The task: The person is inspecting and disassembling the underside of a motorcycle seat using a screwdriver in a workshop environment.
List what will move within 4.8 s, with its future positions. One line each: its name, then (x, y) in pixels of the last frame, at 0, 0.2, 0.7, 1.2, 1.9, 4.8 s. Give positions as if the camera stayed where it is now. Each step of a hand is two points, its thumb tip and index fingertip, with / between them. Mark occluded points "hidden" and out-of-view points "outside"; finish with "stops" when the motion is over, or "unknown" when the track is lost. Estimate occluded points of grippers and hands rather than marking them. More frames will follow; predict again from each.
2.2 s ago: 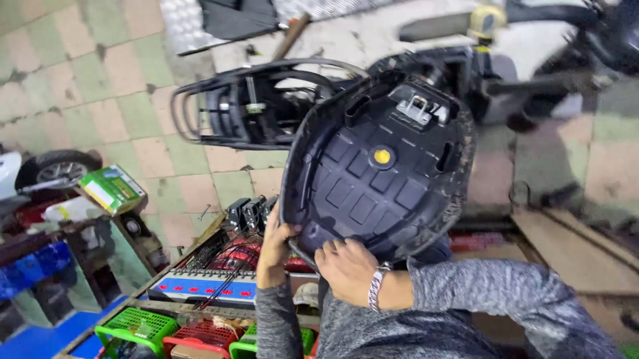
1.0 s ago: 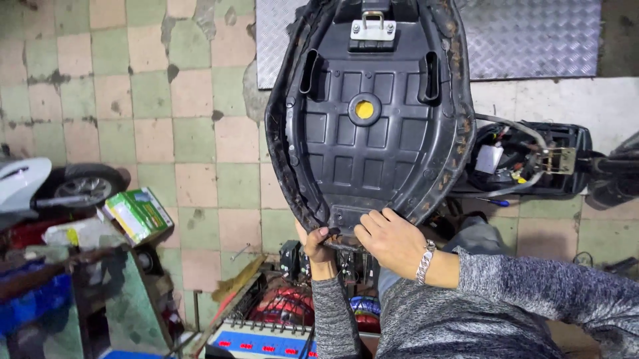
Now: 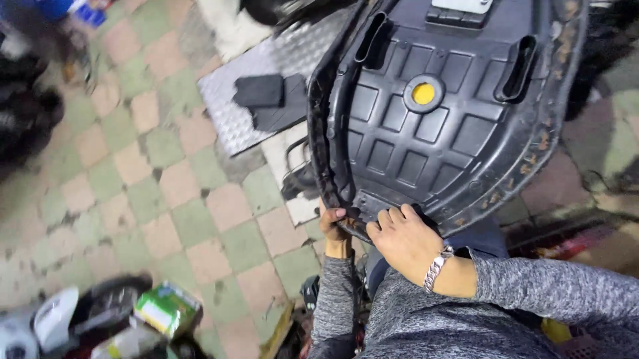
black motorcycle seat: (431, 105) (354, 135) (226, 254) (133, 239) (41, 145) outside
left hand: (344, 214)/(337, 180) (308, 250)/(302, 220) (248, 318)/(247, 309) (131, 290)/(130, 288) (10, 169)/(12, 169) outside
right hand: (381, 231)/(383, 234) (343, 266)/(346, 271) (278, 308)/(261, 311) (152, 282)/(142, 282) (17, 187)/(17, 183) outside

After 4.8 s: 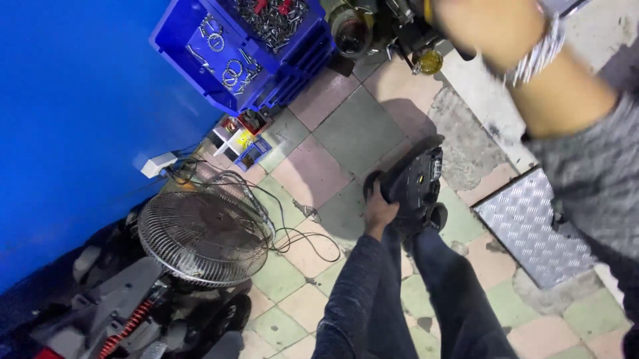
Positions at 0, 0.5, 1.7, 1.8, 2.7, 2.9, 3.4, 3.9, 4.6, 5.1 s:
black motorcycle seat: (412, 187) (441, 213) (608, 346) (598, 338) (613, 329) (623, 325) (625, 331) (623, 340) (613, 332) (619, 338)
long screwdriver with yellow and black handle: (429, 12) (511, 272) outside outside (561, 350) (571, 341) (566, 343) (558, 337) (555, 333) (578, 343)
left hand: (397, 201)/(379, 178) (408, 233)/(389, 207) (633, 309)/(635, 310) (630, 305)/(624, 307) (630, 312)/(636, 303) (627, 315)/(631, 302) (631, 318)/outside (627, 322)/outside (625, 315)/outside (627, 319)/outside
right hand: outside/(388, 11) (504, 279)/(485, 297) outside outside (564, 354)/(564, 353) (578, 343)/(572, 337) (566, 349)/(563, 344) (558, 344)/(551, 339) (549, 344)/(551, 340) (574, 350)/(572, 355)

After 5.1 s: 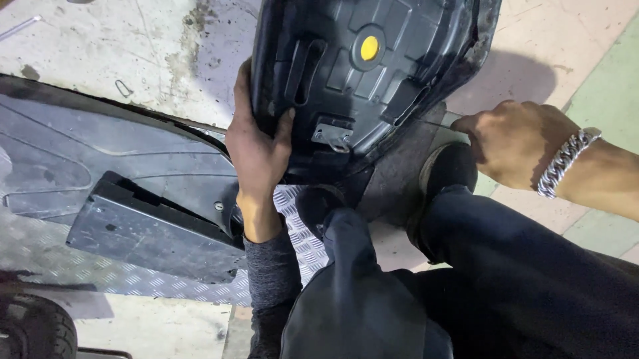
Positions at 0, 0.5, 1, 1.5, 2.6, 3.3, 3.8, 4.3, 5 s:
black motorcycle seat: (367, 55) (368, 50) (375, 49) (378, 37) (361, 58) (372, 46) (378, 41) (377, 49) (377, 42)
long screwdriver with yellow and black handle: (451, 128) (460, 128) (449, 123) (441, 126) (469, 134) (447, 98) (456, 125) (462, 119) (477, 124)
left hand: (288, 110)/(244, 63) (293, 105)/(247, 69) (301, 103)/(252, 68) (303, 98)/(258, 62) (289, 97)/(240, 66) (300, 95)/(247, 61) (302, 103)/(256, 69) (300, 97)/(263, 59) (297, 99)/(265, 64)
right hand: (476, 162)/(496, 159) (514, 137)/(482, 125) (473, 151)/(485, 151) (466, 165)/(456, 135) (497, 157)/(480, 139) (462, 125)/(486, 141) (466, 155)/(458, 125) (499, 124)/(470, 119) (507, 146)/(489, 129)

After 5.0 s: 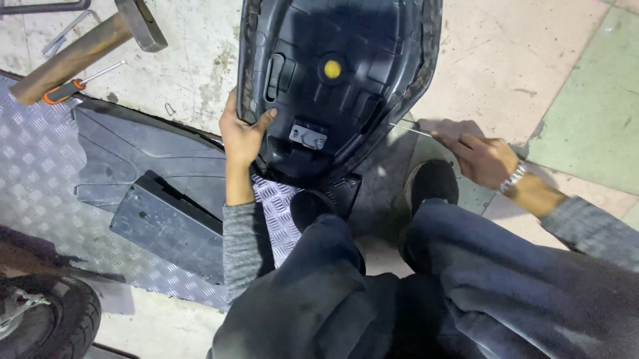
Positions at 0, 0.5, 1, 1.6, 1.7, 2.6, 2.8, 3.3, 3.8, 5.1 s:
black motorcycle seat: (334, 70) (340, 73) (334, 63) (329, 49) (331, 49) (345, 54) (345, 55) (340, 57) (343, 42) (344, 62)
long screwdriver with yellow and black handle: (431, 135) (435, 121) (420, 106) (421, 103) (430, 108) (468, 126) (459, 117) (454, 107) (448, 97) (447, 105)
left hand: (277, 110)/(253, 85) (280, 114)/(249, 83) (276, 106)/(246, 79) (277, 101)/(250, 73) (278, 100)/(250, 73) (280, 104)/(250, 78) (288, 109)/(260, 84) (294, 111)/(265, 86) (295, 108)/(268, 77) (282, 98)/(257, 72)
right hand: (458, 152)/(443, 139) (470, 140)/(439, 115) (442, 122)/(450, 131) (445, 141)/(450, 129) (447, 135)/(450, 111) (475, 136)/(464, 127) (474, 130)/(468, 121) (464, 120)/(462, 105) (487, 103)/(487, 125) (470, 106)/(457, 97)

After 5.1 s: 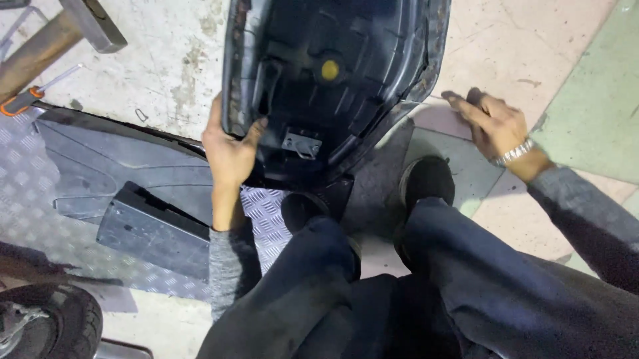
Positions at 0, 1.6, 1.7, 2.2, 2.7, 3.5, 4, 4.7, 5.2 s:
black motorcycle seat: (332, 72) (342, 50) (347, 47) (349, 62) (322, 62) (337, 73) (327, 77) (321, 74) (328, 79)
long screwdriver with yellow and black handle: (445, 106) (431, 119) (438, 115) (450, 120) (445, 111) (451, 145) (432, 149) (430, 136) (416, 148)
left hand: (265, 116)/(235, 88) (286, 128)/(257, 102) (281, 126)/(252, 95) (282, 115)/(244, 88) (264, 103)/(245, 85) (268, 119)/(235, 87) (261, 121)/(225, 90) (257, 111)/(226, 80) (265, 119)/(227, 82)
right hand: (469, 107)/(456, 98) (441, 146)/(450, 146) (451, 140)/(447, 128) (476, 129)/(455, 118) (463, 117)/(450, 114) (471, 165)/(459, 149) (447, 163)/(435, 149) (442, 146)/(435, 132) (431, 169)/(421, 148)

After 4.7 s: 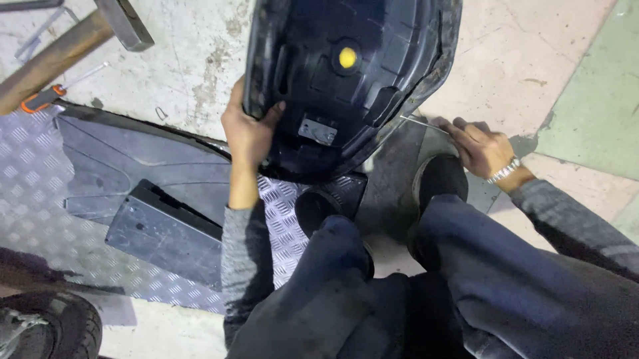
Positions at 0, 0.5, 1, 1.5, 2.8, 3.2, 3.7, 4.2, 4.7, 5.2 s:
black motorcycle seat: (345, 65) (357, 63) (360, 59) (341, 50) (365, 59) (362, 55) (355, 54) (354, 55) (346, 60) (347, 66)
long screwdriver with yellow and black handle: (444, 131) (433, 140) (423, 134) (419, 129) (431, 138) (420, 132) (423, 138) (436, 141) (426, 129) (447, 148)
left hand: (283, 101)/(257, 70) (296, 103)/(264, 65) (296, 99)/(264, 61) (273, 74)/(251, 47) (319, 89)/(286, 45) (315, 87)/(279, 46) (285, 66)/(261, 33) (287, 69)/(258, 35) (281, 69)/(255, 36) (292, 80)/(251, 48)
right hand: (457, 140)/(449, 128) (448, 160)/(437, 141) (438, 153)/(424, 136) (444, 140)/(427, 128) (448, 147)/(441, 145) (439, 155)/(425, 136) (442, 153)/(431, 139) (453, 156)/(441, 137) (445, 141)/(430, 125) (457, 161)/(447, 145)

